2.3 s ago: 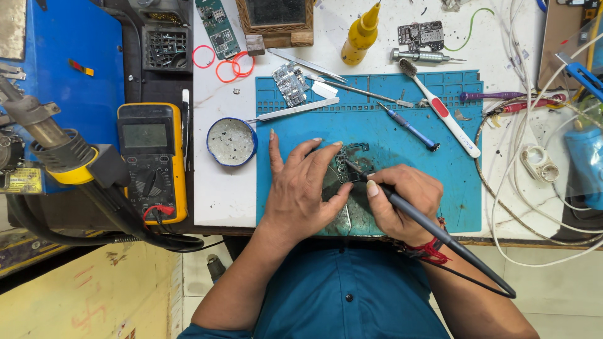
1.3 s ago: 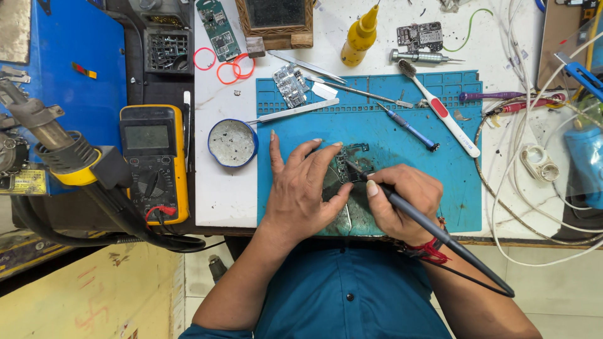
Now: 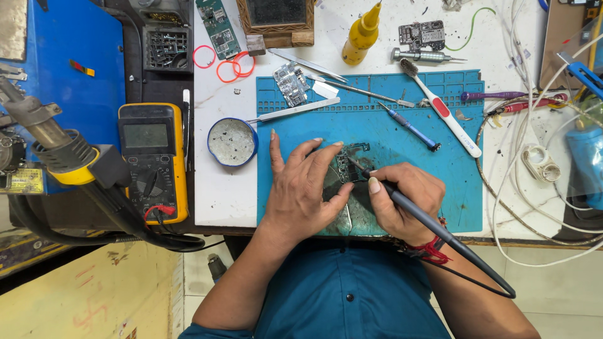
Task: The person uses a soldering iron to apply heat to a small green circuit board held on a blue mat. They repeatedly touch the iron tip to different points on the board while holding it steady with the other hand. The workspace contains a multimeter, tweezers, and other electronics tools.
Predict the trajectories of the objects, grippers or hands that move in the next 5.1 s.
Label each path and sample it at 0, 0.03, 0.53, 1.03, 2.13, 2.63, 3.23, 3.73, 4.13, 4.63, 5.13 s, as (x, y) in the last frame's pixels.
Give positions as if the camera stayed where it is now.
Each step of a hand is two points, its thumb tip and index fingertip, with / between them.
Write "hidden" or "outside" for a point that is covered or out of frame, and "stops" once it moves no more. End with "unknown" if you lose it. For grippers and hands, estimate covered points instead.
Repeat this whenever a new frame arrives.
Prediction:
dark grey soldering iron: (415, 211) (415, 211) (415, 211) (415, 209) (429, 195) (421, 209) stops
left hand: (350, 187)/(338, 144) (350, 187)/(338, 144) (350, 187)/(338, 144) (350, 187)/(338, 144) (351, 189)/(337, 153) (348, 187)/(340, 164) (347, 189)/(342, 171) stops
right hand: (372, 178)/(377, 176) (372, 178)/(377, 176) (372, 177)/(376, 175) (374, 177)/(378, 175) (400, 174)/(399, 169) (380, 180)/(384, 180) stops

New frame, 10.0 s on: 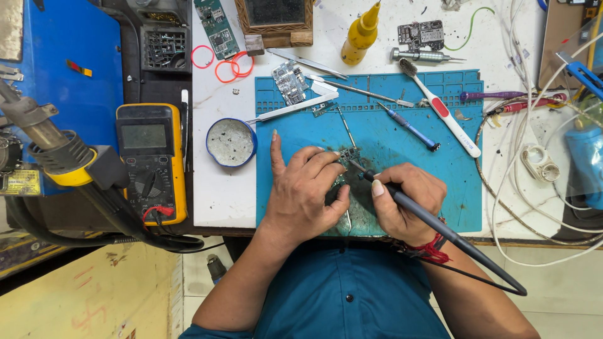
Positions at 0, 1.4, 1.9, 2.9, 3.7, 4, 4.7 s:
dark grey soldering iron: (418, 211) (418, 210) (418, 208) (427, 196) (424, 210) stops
right hand: (375, 179)/(381, 178) (376, 178)/(382, 178) (375, 178)/(381, 178) (386, 172)/(401, 157) (382, 181)/(385, 180) stops

